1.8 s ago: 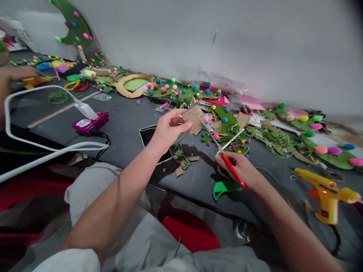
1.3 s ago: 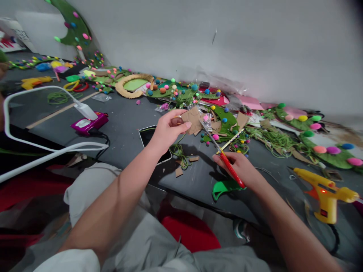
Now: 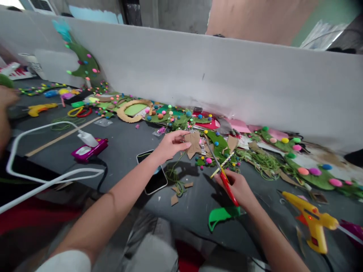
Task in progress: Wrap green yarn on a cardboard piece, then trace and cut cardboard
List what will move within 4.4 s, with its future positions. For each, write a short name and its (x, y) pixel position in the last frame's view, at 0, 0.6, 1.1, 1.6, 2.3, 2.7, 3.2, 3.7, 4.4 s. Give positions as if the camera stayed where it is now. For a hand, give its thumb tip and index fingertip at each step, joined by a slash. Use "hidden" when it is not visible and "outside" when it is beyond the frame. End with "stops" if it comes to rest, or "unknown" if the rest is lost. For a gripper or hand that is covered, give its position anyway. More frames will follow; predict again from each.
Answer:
left hand: (191, 137)/(191, 134) (195, 139)/(190, 133) (198, 145)/(195, 137) stops

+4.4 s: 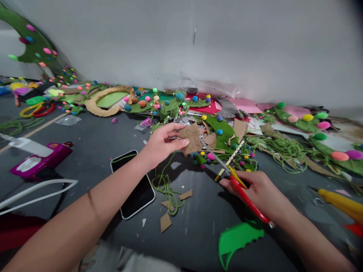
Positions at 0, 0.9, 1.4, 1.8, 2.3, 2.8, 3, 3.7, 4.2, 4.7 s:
small brown cardboard piece: (191, 139) (189, 139) (191, 143) (192, 144) (193, 145) (190, 137) (199, 150) (202, 153) (196, 142) (187, 130)
large scissors with red and yellow handles: (231, 175) (231, 176) (229, 177) (229, 178) (230, 178) (241, 158) (247, 147) (232, 144) (237, 145) (229, 155)
left hand: (191, 142)/(186, 131) (187, 139)/(187, 130) (190, 141)/(193, 132) (191, 143)/(194, 134) (191, 145)/(195, 134) (191, 140)/(189, 131) (202, 152)/(198, 144) (203, 158)/(199, 150) (197, 147)/(195, 136) (187, 134)/(185, 122)
right hand: (219, 180)/(234, 193) (222, 186)/(239, 194) (219, 189)/(236, 196) stops

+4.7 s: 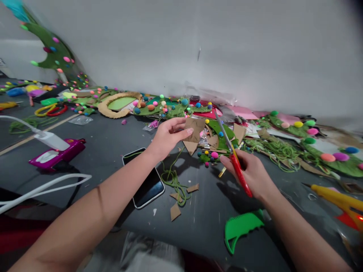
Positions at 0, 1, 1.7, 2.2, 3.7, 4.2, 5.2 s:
small brown cardboard piece: (195, 129) (194, 128) (194, 133) (195, 134) (191, 129) (190, 129) (183, 132)
large scissors with red and yellow handles: (231, 152) (223, 159) (222, 159) (223, 161) (225, 163) (224, 163) (228, 163)
left hand: (196, 131)/(193, 123) (194, 130)/(190, 120) (197, 133)/(194, 127) (197, 134)/(194, 126) (192, 129)/(189, 122) (192, 128)/(189, 122) (183, 130)/(186, 120)
right hand: (217, 162)/(234, 169) (213, 167)/(227, 176) (211, 165)/(228, 175) (211, 166)/(228, 179) (211, 168)/(232, 177) (211, 169)/(231, 177) (217, 173)/(234, 180)

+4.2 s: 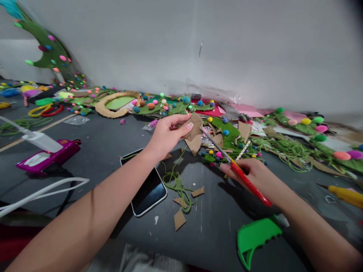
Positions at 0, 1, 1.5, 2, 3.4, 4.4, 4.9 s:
small brown cardboard piece: (194, 126) (186, 129) (192, 136) (194, 137) (193, 139) (200, 131) (201, 133)
left hand: (196, 125)/(193, 119) (186, 127)/(188, 117) (194, 134)/(193, 125) (197, 134)/(196, 126) (191, 134)/(192, 125) (201, 132)/(197, 125) (203, 134)/(198, 127)
right hand: (218, 170)/(240, 179) (224, 173)/(243, 181) unknown

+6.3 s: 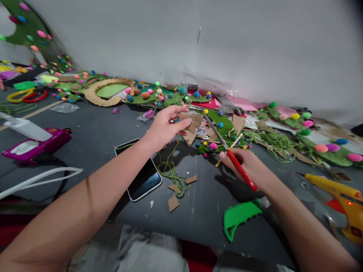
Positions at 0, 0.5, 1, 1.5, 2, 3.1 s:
small brown cardboard piece: (192, 122) (191, 120) (191, 119) (190, 119) (190, 120) (181, 118)
left hand: (193, 121)/(190, 112) (190, 117)/(188, 108) (189, 117)/(188, 108) (189, 117)/(189, 107) (189, 117)/(189, 108) (179, 120)/(182, 107)

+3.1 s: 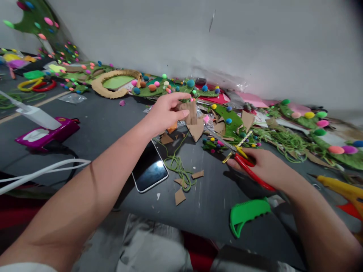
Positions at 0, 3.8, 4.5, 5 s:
small brown cardboard piece: (189, 111) (195, 117) (203, 121) (203, 123)
left hand: (187, 113)/(191, 100) (198, 119)/(199, 112) (208, 123)/(206, 119) (209, 125)/(207, 122)

